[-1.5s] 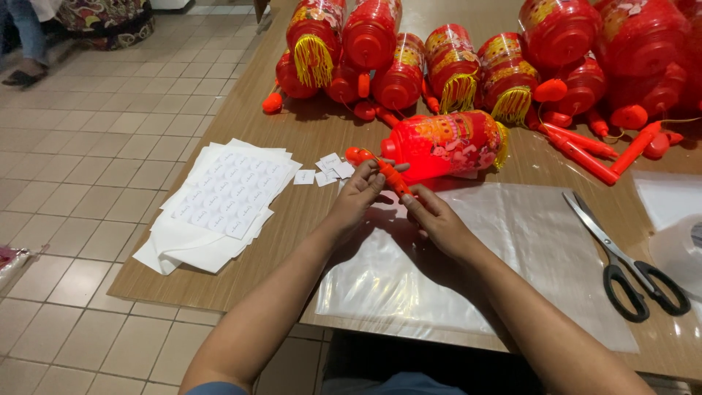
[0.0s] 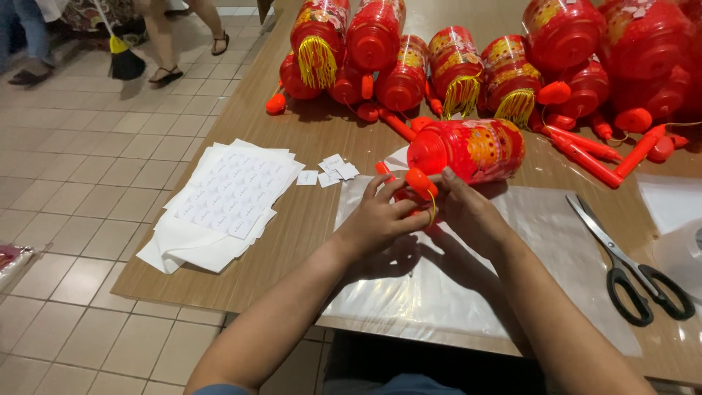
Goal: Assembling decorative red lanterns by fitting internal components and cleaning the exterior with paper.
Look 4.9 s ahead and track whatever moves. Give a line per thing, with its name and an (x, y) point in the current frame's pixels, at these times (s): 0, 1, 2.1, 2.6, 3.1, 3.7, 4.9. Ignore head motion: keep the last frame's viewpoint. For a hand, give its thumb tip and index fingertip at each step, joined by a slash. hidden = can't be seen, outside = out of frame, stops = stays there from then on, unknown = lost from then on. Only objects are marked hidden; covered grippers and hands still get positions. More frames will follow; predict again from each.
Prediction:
red lantern with yellow tassel: (466, 151) (495, 133) (511, 126) (487, 143) (455, 159) (487, 127) (419, 182)
red lantern handle stick: (397, 184) (394, 193) (398, 224) (379, 210) (397, 205) (394, 213) (318, 209)
left hand: (424, 220)/(434, 215) (402, 204)/(406, 171) (399, 215)/(429, 193) (396, 191)/(406, 176) (412, 212)/(416, 206) (400, 181)/(414, 190) (380, 197)/(375, 144)
right hand: (444, 170)/(406, 178) (448, 175)/(466, 154) (465, 165)/(489, 139) (425, 195)/(439, 164) (484, 149)/(496, 153) (482, 152)/(518, 128) (419, 204)/(454, 146)

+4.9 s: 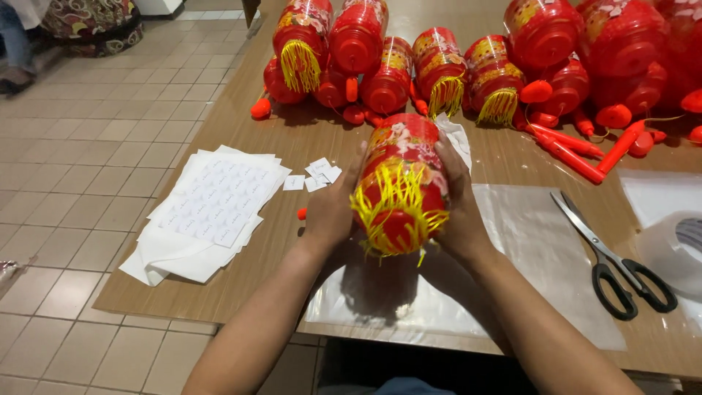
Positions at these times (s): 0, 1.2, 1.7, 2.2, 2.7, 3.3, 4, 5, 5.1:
red lantern with yellow tassel: (403, 184) (423, 165) (437, 149) (487, 150) (504, 145) stops
red lantern handle stick: (304, 214) (364, 204) (357, 192) (369, 220) (386, 202) (407, 211) (415, 206) stops
left hand: (366, 200)/(359, 147) (386, 202)/(379, 159) (381, 193)/(376, 162) (383, 214)/(385, 188) (398, 210)/(392, 187) (411, 226)/(407, 210) (415, 219)/(411, 202) (417, 232)/(411, 205) (415, 226)/(410, 204)
right hand: (404, 206)/(437, 147) (474, 153)/(416, 159) (470, 135)/(443, 135) (504, 134)/(508, 150) (407, 188)/(417, 214) (419, 183)/(430, 224) (418, 186)/(437, 221) (409, 184)/(434, 221) (423, 186)/(440, 220)

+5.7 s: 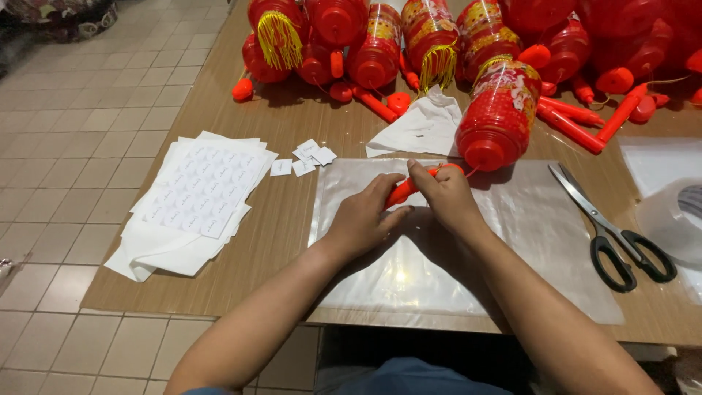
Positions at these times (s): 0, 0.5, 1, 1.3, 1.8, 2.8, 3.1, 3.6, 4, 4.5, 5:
red lantern handle stick: (405, 190) (393, 204) (402, 188) (392, 203) (402, 190) (370, 180) (367, 179) (364, 175) (358, 169) (371, 178) (350, 161)
blue and silver battery: hidden hidden hidden hidden hidden hidden hidden (409, 193) (417, 181) (422, 184) (426, 186)
blue and silver battery: hidden hidden hidden hidden hidden hidden hidden hidden hidden (412, 199) (413, 167)
left hand: (408, 212)/(403, 178) (394, 193)/(406, 208) (405, 201)/(404, 185) (393, 180)/(406, 200) (405, 202)/(411, 189) (379, 193)/(396, 180) (381, 204)/(391, 184) (374, 184)/(386, 175) (376, 181)/(377, 160) (388, 193)/(400, 183) (361, 168)/(368, 153)
right hand: (412, 167)/(417, 201) (399, 167)/(425, 204) (411, 162)/(435, 198) (399, 170)/(429, 205) (410, 166)/(434, 205) (401, 162)/(388, 179) (400, 162)/(389, 179) (398, 168)/(389, 180) (411, 171)/(414, 165) (404, 162)/(394, 176) (417, 175)/(413, 163)

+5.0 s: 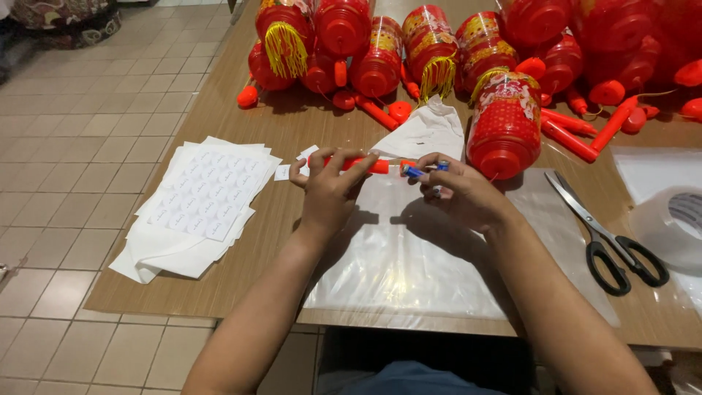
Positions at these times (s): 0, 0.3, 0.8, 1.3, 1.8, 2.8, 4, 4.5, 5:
red lantern handle stick: (355, 166) (355, 167) (362, 168) (364, 169) (363, 169) (370, 171) (387, 186) (391, 191) (393, 197)
blue and silver battery: (430, 191) (569, 113) (550, 139) (557, 140) (550, 147) stops
blue and silver battery: (417, 172) (529, 107) (568, 138) (577, 142) (574, 152) hidden (563, 151) stops
left hand: (366, 172)/(373, 158) (370, 173)/(376, 159) (370, 176)/(379, 161) (371, 176)/(379, 162) (375, 176)/(379, 162) (377, 180)/(381, 160) (387, 195)/(390, 179) (389, 201)/(392, 184) (393, 204)/(391, 191)
right hand: (421, 180)/(417, 168) (540, 109)/(546, 105) (545, 136)/(553, 137) (546, 142)/(572, 128) (563, 157)/(573, 152) (550, 121)/(560, 116) (412, 203)/(410, 178) (411, 206)/(411, 182) (408, 210)/(407, 189)

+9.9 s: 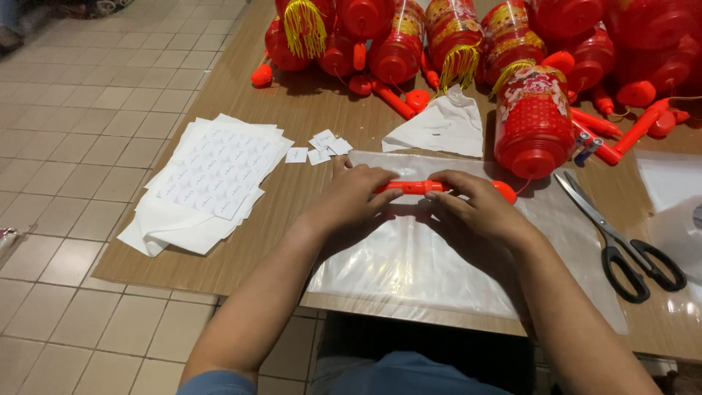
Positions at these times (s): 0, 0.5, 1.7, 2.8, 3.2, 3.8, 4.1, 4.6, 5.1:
red lantern handle stick: (399, 188) (402, 188) (394, 202) (409, 180) (416, 192) (395, 204) (406, 179) (429, 196) (434, 196)
white tissue paper: (440, 125) (440, 125) (440, 125) (428, 154) (419, 166) (386, 155) (393, 157) (421, 154) (438, 154)
left hand: (401, 198)/(395, 182) (400, 196)/(396, 189) (392, 213)/(393, 195) (415, 189)/(411, 181) (412, 175)/(420, 189) (387, 157)/(388, 155) (382, 148)/(384, 164) (427, 203)/(422, 178) (434, 220)/(438, 158)
right hand: (433, 196)/(425, 180) (432, 196)/(423, 179) (419, 137)/(434, 119) (419, 173)/(403, 160) (426, 184)/(410, 173) (384, 208)/(399, 188) (417, 182)/(412, 173) (440, 158)/(417, 188) (463, 153)/(433, 209)

